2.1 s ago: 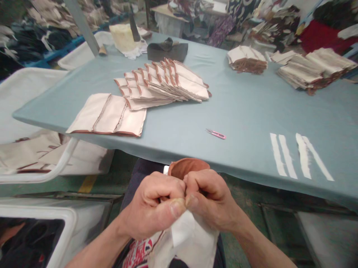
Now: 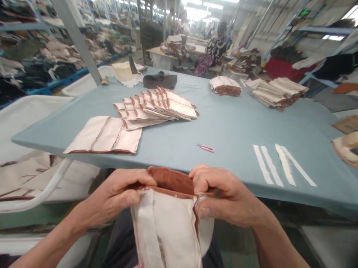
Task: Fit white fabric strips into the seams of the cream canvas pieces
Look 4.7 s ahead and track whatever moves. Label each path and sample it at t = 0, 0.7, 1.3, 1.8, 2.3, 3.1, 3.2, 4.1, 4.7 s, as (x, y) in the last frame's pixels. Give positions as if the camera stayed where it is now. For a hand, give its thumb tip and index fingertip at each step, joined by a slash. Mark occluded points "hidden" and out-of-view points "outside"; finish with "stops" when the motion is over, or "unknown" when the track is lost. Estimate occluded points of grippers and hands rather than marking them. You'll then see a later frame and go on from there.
cream canvas piece with brown lining: (171, 222) (186, 228) (189, 229) (190, 222) (181, 215) (179, 202) (177, 202) (182, 205) (181, 206)
left hand: (147, 194)/(149, 197) (179, 191)/(180, 204) (189, 210)/(176, 211) (172, 190)/(172, 201) (179, 190)/(175, 199) (179, 182)/(176, 193) (178, 184)/(176, 193) (177, 192)/(172, 199) (175, 191)/(170, 199)
right hand: (196, 218)/(203, 210) (183, 199)/(204, 203) (188, 212)/(196, 204) (181, 194)/(193, 194) (183, 188)/(191, 190) (188, 185)/(189, 184) (187, 188)/(190, 192) (185, 192)/(188, 199) (183, 189)/(184, 193)

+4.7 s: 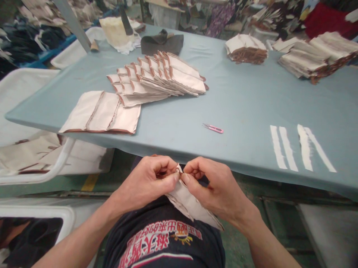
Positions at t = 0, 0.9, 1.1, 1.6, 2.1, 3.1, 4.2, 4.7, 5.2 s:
cream canvas piece with brown lining: (182, 194) (180, 192) (182, 185) (187, 195) (193, 199) (196, 205) (197, 206) (195, 196) (195, 202)
left hand: (175, 177)/(169, 185) (175, 172)/(175, 171) (176, 172)/(177, 178) (180, 177)/(184, 186) (189, 183)/(192, 194) (190, 184)/(194, 192) (190, 181)/(194, 185) (194, 189)/(195, 194) (188, 184)/(189, 195)
right hand: (185, 174)/(186, 179) (187, 176)/(187, 178) (188, 173)/(188, 176) (192, 178)/(192, 182) (202, 180)/(201, 187) (200, 184)/(206, 191) (204, 182)/(207, 187) (207, 190)/(209, 197) (198, 184)/(202, 191)

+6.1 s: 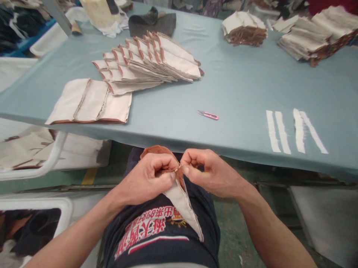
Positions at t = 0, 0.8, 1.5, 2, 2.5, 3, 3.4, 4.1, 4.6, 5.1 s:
cream canvas piece with brown lining: (177, 192) (177, 188) (172, 192) (170, 188) (170, 189) (163, 190) (170, 187) (166, 193) (165, 183) (168, 169)
left hand: (175, 177)/(169, 183) (168, 173)/(171, 185) (167, 182)/(163, 196) (169, 180)/(164, 196) (165, 183)/(153, 194) (167, 184)/(169, 195) (163, 176)/(159, 189) (170, 179)/(163, 192) (163, 165)/(161, 181) (163, 165)/(165, 174)
right hand: (187, 172)/(187, 175) (182, 171)/(184, 177) (176, 178)/(178, 185) (174, 175)/(180, 182) (175, 179)/(179, 181) (174, 179)/(178, 182) (166, 174)/(176, 176) (160, 180)/(178, 179) (171, 165)/(173, 165) (179, 171)/(177, 178)

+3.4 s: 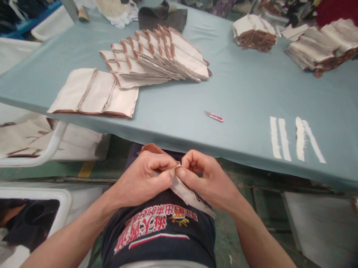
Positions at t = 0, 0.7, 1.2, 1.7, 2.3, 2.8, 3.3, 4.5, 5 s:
cream canvas piece with brown lining: (179, 186) (176, 192) (175, 181) (175, 167) (172, 172) (167, 168) (172, 162) hidden hidden
white fabric strip: (275, 138) (275, 138) (275, 138) (275, 138) (275, 138) (275, 138) (275, 138) (275, 138) (269, 122)
left hand: (173, 174)/(167, 187) (181, 178)/(172, 190) (173, 163)/(170, 180) (171, 163)/(171, 172) (176, 163)/(171, 177) (169, 154)/(169, 170) (177, 150)/(173, 167) unknown
right hand: (175, 172)/(184, 175) (173, 178)/(187, 178) (181, 164)/(182, 164) (186, 170)/(183, 177) (184, 170)/(181, 178) (174, 169)/(177, 174) (187, 171)/(181, 168) (271, 141)/(268, 141) (269, 118)/(274, 117)

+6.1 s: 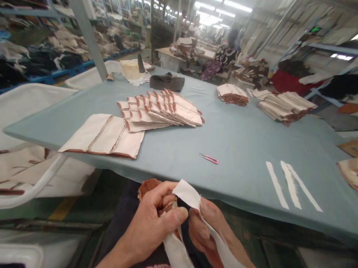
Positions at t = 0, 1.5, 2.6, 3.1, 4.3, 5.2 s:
cream canvas piece with brown lining: (171, 234) (161, 240) (178, 249) (171, 233) (160, 239) (165, 236)
white fabric strip: (210, 227) (189, 235) (189, 224) (190, 231) (190, 242) (186, 215)
left hand: (191, 208)/(186, 202) (176, 201)/(165, 218) (181, 216)/(184, 228) (170, 213)/(175, 209) (159, 241)/(164, 253) (181, 218)/(175, 233)
right hand: (201, 201)/(195, 227) (192, 226)/(190, 247) (181, 212)/(182, 214) (186, 219)/(186, 234) (183, 234)/(187, 245) (179, 208)/(186, 216)

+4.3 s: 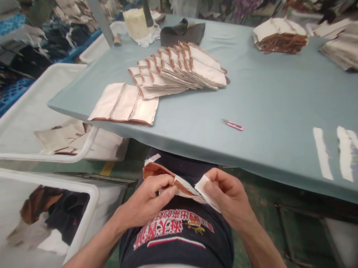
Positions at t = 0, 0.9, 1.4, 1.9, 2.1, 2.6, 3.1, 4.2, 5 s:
cream canvas piece with brown lining: (178, 186) (182, 180) (182, 180) (185, 178) (185, 178) (185, 175) (174, 169) (172, 171) (178, 185)
white fabric strip: (207, 191) (203, 167) (198, 166) (194, 165) (191, 164) (192, 169) (189, 176) (186, 179) (186, 184)
left hand: (177, 187)/(182, 196) (198, 165)/(192, 179) (194, 162)/(191, 178) (188, 162)/(188, 176) (183, 165)/(183, 176) (185, 168)/(181, 178) (173, 171)/(171, 183) (174, 176)/(170, 185) (178, 167)/(173, 187)
right hand: (200, 183)/(203, 193) (196, 158)/(203, 168) (193, 159)/(200, 167) (187, 158)/(196, 164) (185, 159)/(195, 165) (184, 161)/(194, 168) (178, 166)/(187, 171) (172, 170)/(186, 176) (185, 169)/(191, 185)

